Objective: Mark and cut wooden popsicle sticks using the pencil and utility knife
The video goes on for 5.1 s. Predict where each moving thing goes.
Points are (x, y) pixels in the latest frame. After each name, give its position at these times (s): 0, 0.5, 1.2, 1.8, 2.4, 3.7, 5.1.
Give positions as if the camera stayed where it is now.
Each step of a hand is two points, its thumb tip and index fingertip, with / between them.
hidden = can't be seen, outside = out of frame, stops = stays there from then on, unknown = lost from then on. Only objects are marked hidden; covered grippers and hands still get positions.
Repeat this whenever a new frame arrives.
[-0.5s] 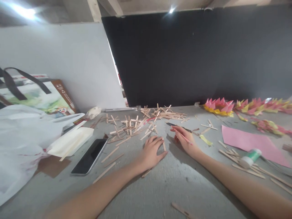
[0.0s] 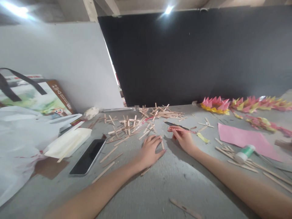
red pencil: (179, 130) (181, 130) (178, 135) (180, 136) (179, 137) (178, 140) (179, 140)
right hand: (173, 129)/(169, 129) (172, 132)/(170, 135) (173, 131)/(170, 137) (173, 134)/(170, 136) (173, 136)/(169, 138) (169, 137)/(165, 140) (171, 138)/(167, 142)

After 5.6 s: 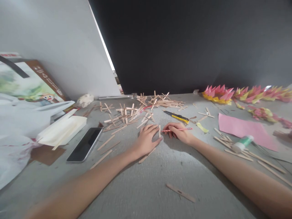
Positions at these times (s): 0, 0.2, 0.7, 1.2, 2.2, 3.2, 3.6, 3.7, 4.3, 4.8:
red pencil: (177, 130) (177, 130) (177, 130) (176, 130) (176, 130) (177, 131) (177, 131) (180, 128) (180, 122) (176, 123)
left hand: (162, 138)/(162, 129) (162, 138)/(162, 129) (162, 138)/(162, 128) (161, 138)/(161, 128) (162, 138)/(162, 128) (163, 138)/(163, 129) (161, 137)/(162, 128) (157, 132)/(158, 125) (159, 128)/(162, 123) (162, 134)/(166, 127)
right hand: (169, 127)/(164, 133) (169, 127)/(164, 132) (169, 127)/(164, 132) (168, 127)/(164, 132) (169, 130)/(164, 133) (169, 130)/(165, 134) (169, 128)/(165, 132) (171, 124)/(166, 126) (176, 115)/(174, 107) (175, 117)/(171, 108)

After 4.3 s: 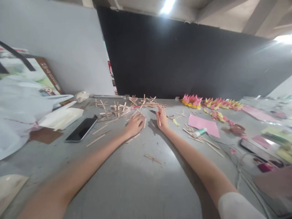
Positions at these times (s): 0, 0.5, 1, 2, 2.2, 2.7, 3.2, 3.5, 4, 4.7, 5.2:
red pencil: (160, 117) (157, 118) (157, 116) (161, 90) (161, 93) (154, 114) (171, 147) (171, 143) (170, 144) (169, 145) (164, 146)
short wooden popsicle stick: (145, 123) hidden hidden hidden hidden (152, 131) (153, 135) (151, 155) (148, 156) (149, 147) (148, 149)
left hand: (144, 122)/(147, 118) (146, 126)/(150, 122) (147, 126)/(148, 118) (149, 125)/(155, 121) (147, 124)/(152, 121) (151, 136)/(155, 128) (152, 143)/(156, 136) (149, 149)/(155, 142) (142, 151)/(155, 149) (151, 150)/(151, 141) (146, 147)/(149, 139)
right hand: (157, 112)/(156, 106) (156, 113)/(154, 107) (157, 113)/(155, 107) (159, 98)/(156, 93) (159, 100)/(156, 95) (152, 112)/(147, 108) (165, 141)/(159, 138) (164, 139)/(160, 137) (164, 141)/(159, 139) (160, 145)/(159, 141) (161, 146)/(158, 145)

